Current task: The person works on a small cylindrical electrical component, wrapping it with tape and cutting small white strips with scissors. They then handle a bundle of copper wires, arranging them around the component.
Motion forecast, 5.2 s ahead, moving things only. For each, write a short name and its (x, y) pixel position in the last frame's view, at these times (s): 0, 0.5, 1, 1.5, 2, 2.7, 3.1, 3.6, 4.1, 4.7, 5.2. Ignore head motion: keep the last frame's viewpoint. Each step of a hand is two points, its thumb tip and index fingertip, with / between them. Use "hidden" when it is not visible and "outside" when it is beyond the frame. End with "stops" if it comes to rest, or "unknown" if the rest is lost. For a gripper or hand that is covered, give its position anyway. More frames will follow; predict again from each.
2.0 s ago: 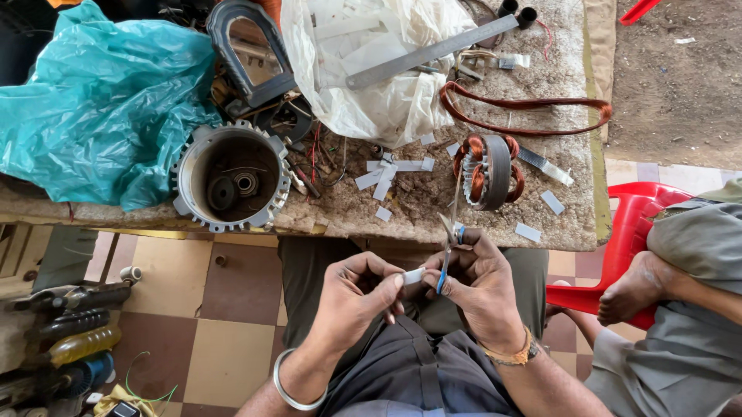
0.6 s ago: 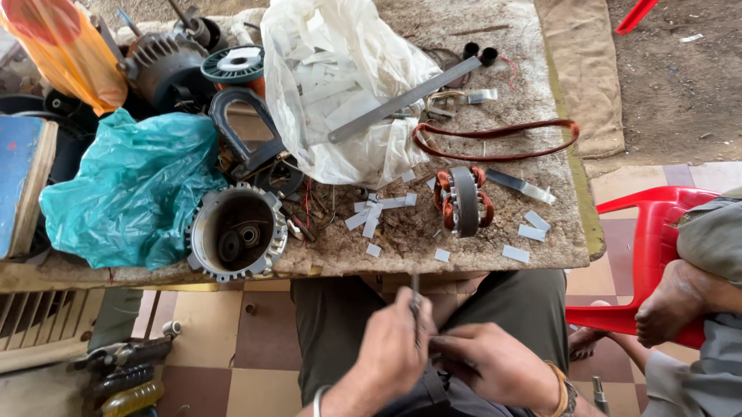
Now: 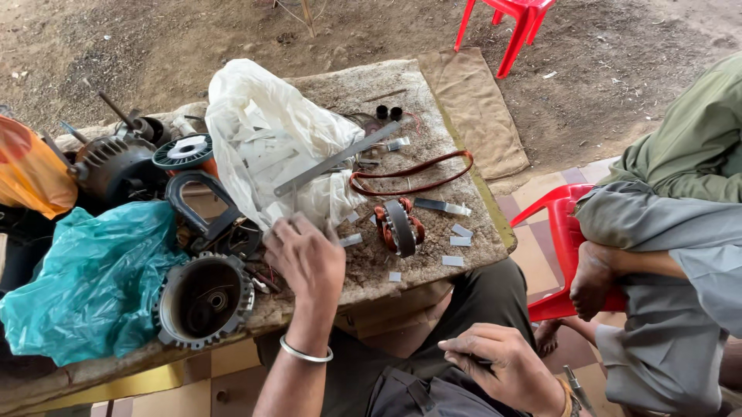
looped bundle of copper wire: (412, 176) (412, 176) (434, 170) (418, 169) (437, 176) (427, 186) (425, 158) (431, 163) (442, 183) (432, 197) (436, 209)
left hand: (329, 227)/(300, 220) (368, 171)/(367, 170) (394, 155)/(394, 155) (388, 160)/(386, 153) (409, 173)/(406, 148) (384, 179)/(394, 164) (398, 155)/(378, 130) (368, 122)/(389, 132) (361, 163)/(375, 180) (366, 167)/(374, 193) (353, 169)/(369, 199)
right hand: (451, 357)/(445, 345) (464, 338)/(459, 322) (485, 216)/(497, 186) (449, 178)/(442, 177) (467, 173)/(461, 176) (479, 181)/(460, 173) (460, 192)/(453, 182) (466, 190)/(461, 168) (460, 224)/(444, 205) (470, 214)/(457, 200) (464, 234)/(457, 220)

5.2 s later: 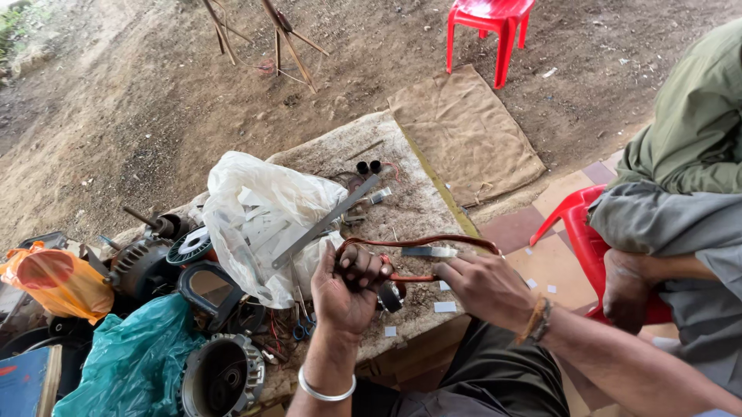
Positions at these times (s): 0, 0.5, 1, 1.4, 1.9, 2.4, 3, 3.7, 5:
looped bundle of copper wire: (417, 258) (404, 277) (410, 252) (414, 244) (435, 254) (426, 259) (430, 265) (446, 263) (521, 282)
left hand: (324, 241)/(341, 268) (317, 233)/(318, 263) (333, 233)/(329, 258) (336, 223)/(343, 233) (362, 224)/(370, 236) (343, 237)/(341, 255) (357, 232)/(364, 247) (378, 222)/(384, 242) (391, 296)/(384, 273)
right hand: (448, 279)/(439, 266) (455, 307)/(442, 294) (470, 256)/(463, 256) (471, 264)/(465, 258) (511, 285)/(490, 273) (482, 281)/(474, 273) (474, 290)/(473, 264) (407, 278)/(411, 228) (462, 284)/(469, 262)

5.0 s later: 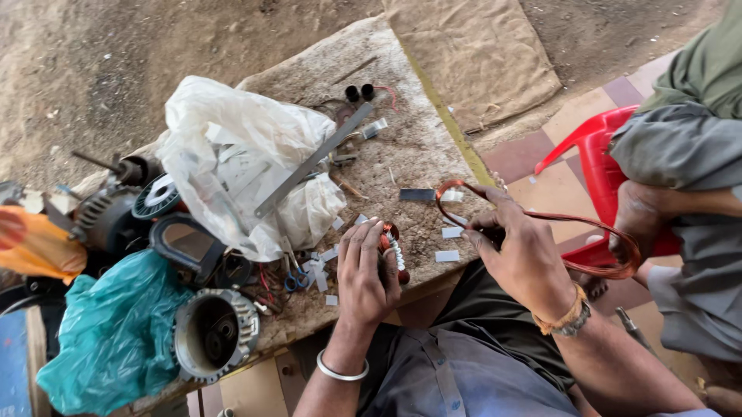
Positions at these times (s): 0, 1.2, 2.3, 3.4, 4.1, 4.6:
looped bundle of copper wire: (539, 232) (543, 256) (542, 263) stops
left hand: (387, 248)/(378, 222) (409, 224)/(408, 220) (401, 236)/(398, 233) (405, 197)/(393, 203) (381, 227)/(356, 223) (368, 249)/(347, 237)
right hand: (469, 232)/(479, 208) (479, 266)/(486, 214) (478, 271)/(485, 222) (484, 272)/(491, 222) (475, 273)/(482, 223) (477, 272)/(486, 223)

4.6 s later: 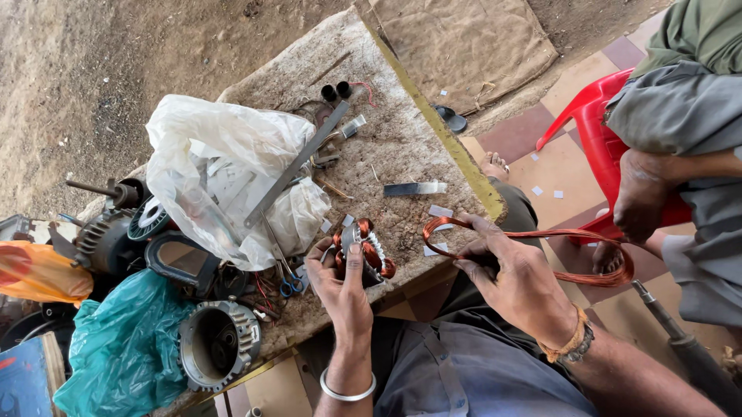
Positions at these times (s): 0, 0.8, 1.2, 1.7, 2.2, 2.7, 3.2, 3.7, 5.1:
looped bundle of copper wire: (527, 249) (502, 233) (481, 226) (532, 226) (522, 229) (518, 233) (506, 237) (490, 238) (429, 265)
small white insulation strip: hidden (333, 252) (335, 252) (333, 251) (332, 252) (331, 251) (342, 245) (358, 237) (328, 261)
left hand: (354, 249)/(333, 238) (347, 250)/(336, 238) (354, 252)/(342, 238) (357, 246)/(342, 233) (353, 250)/(338, 235) (350, 249)/(336, 237) (381, 262)/(353, 235) (391, 249)/(375, 219) (349, 263)/(336, 247)
right hand: (463, 263)/(466, 213) (446, 258)/(434, 214) (442, 260)/(421, 221) (471, 253)/(466, 201) (458, 255)/(462, 237) (460, 261)/(451, 211) (449, 269)/(435, 213) (436, 278)/(422, 222) (431, 267)/(401, 196)

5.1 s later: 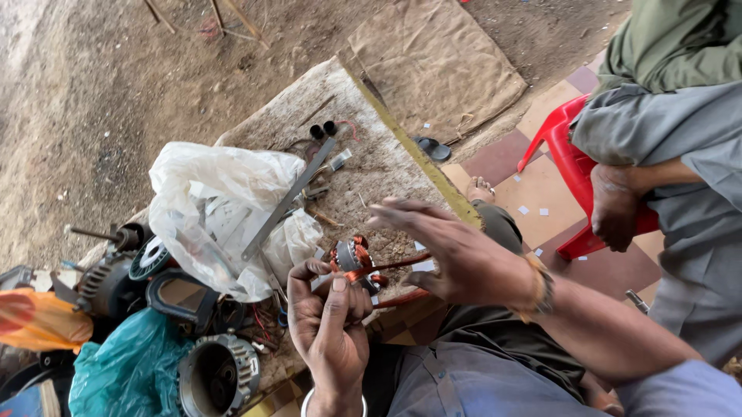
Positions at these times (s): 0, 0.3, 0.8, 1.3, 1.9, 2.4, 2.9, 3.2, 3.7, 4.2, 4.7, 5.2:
looped bundle of copper wire: (412, 277) (391, 278) (393, 270) (395, 269) (399, 246) (400, 251) (409, 246) (421, 252) (405, 259) (394, 258) (410, 256) (428, 246)
small white insulation strip: (320, 280) (292, 298) (295, 289) hidden hidden hidden hidden (320, 274) (319, 274) (318, 273) (318, 273) hidden
left hand: (339, 281)/(326, 267) (305, 293)/(297, 282) (305, 286)/(302, 278) (295, 281)/(292, 273) (298, 267)/(296, 267) (301, 268)/(296, 278) (308, 277)/(303, 271) (319, 283)/(314, 277) (306, 286)/(301, 279) (291, 282)/(287, 271) (314, 281)/(310, 274) (333, 277)/(328, 266)
right hand: (415, 279)/(380, 215) (413, 270)/(396, 251) (431, 244)/(420, 222) (478, 220)/(455, 228) (508, 196)/(485, 186) (492, 199)/(480, 189) (432, 276)/(441, 253) (399, 295)/(394, 263) (413, 280)/(400, 235) (429, 253)/(427, 232) (417, 249)/(408, 231) (414, 287)/(388, 224)

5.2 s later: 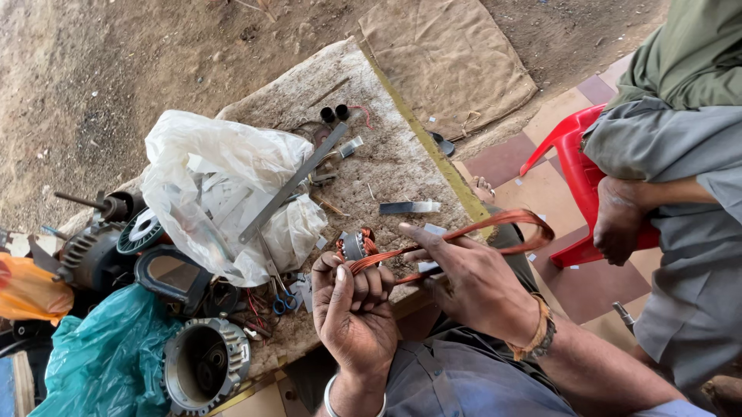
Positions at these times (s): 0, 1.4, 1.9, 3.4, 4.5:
looped bundle of copper wire: (446, 247) (473, 225) (414, 241) (336, 274) (350, 274)
cylindrical stator with copper windings: (358, 251) (360, 262) (360, 262) (361, 263) (359, 280)
left hand: (343, 271)/(339, 259) (345, 272)/(347, 262) (339, 269)/(337, 257) (274, 297)/(254, 291) (342, 309)/(349, 287)
right hand: (425, 287)/(407, 220) (449, 242)/(434, 222) (403, 260)/(390, 242) (394, 242)/(395, 228) (420, 286)/(395, 263)

